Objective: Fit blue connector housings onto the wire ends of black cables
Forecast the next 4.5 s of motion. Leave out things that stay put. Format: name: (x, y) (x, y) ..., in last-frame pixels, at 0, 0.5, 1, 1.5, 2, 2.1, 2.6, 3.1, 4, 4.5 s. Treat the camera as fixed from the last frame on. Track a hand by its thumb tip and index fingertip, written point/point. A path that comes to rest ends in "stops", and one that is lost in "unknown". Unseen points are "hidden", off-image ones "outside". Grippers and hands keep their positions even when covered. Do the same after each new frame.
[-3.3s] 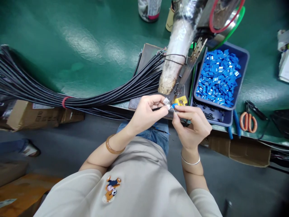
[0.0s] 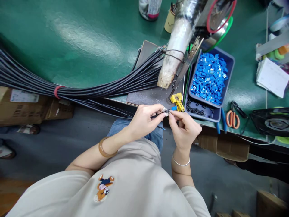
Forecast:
black cable: (154, 116) (166, 113) (152, 118) (151, 113) (151, 110) (151, 110) (153, 102) stops
blue connector housing: (174, 109) (175, 109) (171, 111) (171, 108) (170, 108) (170, 107) (171, 100) (172, 99) (170, 100) (170, 101)
left hand: (166, 114)/(164, 117) (166, 115)/(168, 116) (166, 116)/(166, 116) (166, 110)/(162, 115) (166, 109)/(163, 112) (166, 109)/(163, 112) (170, 101)/(165, 104) (170, 100)/(166, 102) (169, 100)/(165, 104) (168, 101)/(165, 104)
right hand: (170, 115)/(169, 113) (171, 115)/(171, 116) (173, 110)/(171, 107) (171, 115)/(168, 109) (183, 114)/(187, 110) (175, 114)/(176, 112) (171, 109)/(172, 111) stops

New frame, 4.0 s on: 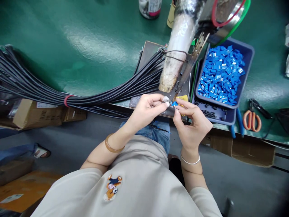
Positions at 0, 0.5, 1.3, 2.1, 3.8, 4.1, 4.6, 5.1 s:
black cable: (155, 105) (155, 106) (158, 116) (157, 109) (154, 124) (140, 124) hidden hidden
blue connector housing: (174, 104) (174, 105) hidden (175, 106) (179, 135) hidden hidden hidden
black cable: hidden hidden hidden hidden hidden (130, 125) (151, 117) (156, 118)
thin metal rod: hidden hidden hidden hidden hidden (211, 124) (191, 109) (181, 101)
left hand: (172, 104)/(169, 108) (171, 105)/(169, 108) (172, 118)/(168, 122) (172, 106)/(169, 112) (160, 128)/(161, 129) (155, 150)/(156, 160) (162, 115)/(158, 116) (173, 122)/(164, 117)
right hand: (176, 111)/(176, 114) (176, 112)/(176, 115) (175, 118)/(174, 116) (176, 115)/(176, 115) unknown

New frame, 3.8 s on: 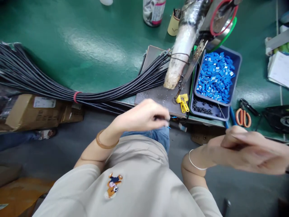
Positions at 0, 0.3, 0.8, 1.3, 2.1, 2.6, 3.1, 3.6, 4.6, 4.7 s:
black cable: (158, 119) (145, 120) hidden hidden hidden hidden hidden hidden hidden hidden
black cable: hidden (135, 121) (156, 113) (161, 113) (159, 113) (162, 117) (156, 116) (152, 115) (160, 112) (161, 112)
thin metal rod: hidden (211, 112) (193, 103) (183, 98) (179, 102) (177, 104) (209, 107) (205, 71) (182, 96) (181, 97)
left hand: (165, 122)/(166, 123) (160, 143)/(161, 152) (166, 111)/(162, 112) (177, 116)/(168, 113) (174, 114)/(166, 117) (174, 121)/(168, 124) (176, 129)/(174, 138) (162, 115)/(160, 114) (177, 110)/(173, 113) (177, 110)/(173, 113)

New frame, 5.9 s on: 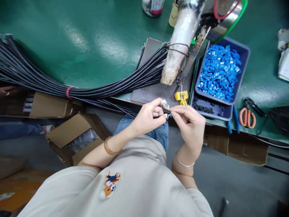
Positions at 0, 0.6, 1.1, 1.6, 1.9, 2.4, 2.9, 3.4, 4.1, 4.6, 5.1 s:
thin metal rod: (182, 94) (185, 96) (181, 95) (180, 96) (180, 95) (180, 96) (182, 95) (179, 97) (178, 97) (180, 97) (175, 101)
left hand: (165, 118)/(165, 112) (172, 112)/(170, 112) (175, 111)/(168, 113) (175, 113)/(169, 112) (176, 113)/(167, 112) (177, 116)/(169, 115) (178, 119)/(170, 115) (173, 114)/(167, 113) (172, 116)/(165, 114) (169, 118)/(166, 117) (171, 119)/(167, 117)
right hand: (173, 112)/(169, 112) (185, 109)/(186, 107) (178, 109)/(176, 109) (174, 111)/(173, 110) (174, 111)/(174, 110) (173, 113)/(174, 113) (173, 114)/(174, 116) (176, 113)/(176, 110) (170, 114)/(171, 112) (172, 115)/(174, 118) (170, 114)/(172, 117)

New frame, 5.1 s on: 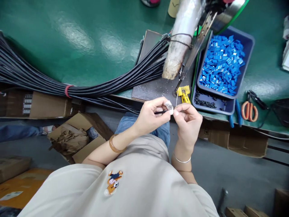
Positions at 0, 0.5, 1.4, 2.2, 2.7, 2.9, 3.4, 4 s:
black cable: (159, 113) (158, 108) (171, 118) (148, 97) (157, 102) (158, 102) (160, 100) (159, 98)
blue connector housing: hidden hidden hidden hidden (183, 105) (184, 101) (178, 100) (174, 97)
thin metal rod: (177, 96) (179, 96) (227, 59) hidden hidden hidden hidden hidden
left hand: (174, 115)/(170, 113) (173, 109)/(167, 108) (175, 125)/(178, 127) (159, 96)/(153, 95) (172, 103)/(167, 102) (173, 103)/(168, 103) (174, 103)/(170, 106) (173, 100)/(168, 102)
right hand: (173, 110)/(174, 113) (178, 109)/(176, 110) (229, 89)/(232, 92) (226, 76)/(226, 77) (183, 108)/(185, 110) (182, 106)/(184, 106) (182, 104)/(183, 105) (179, 103)/(179, 106)

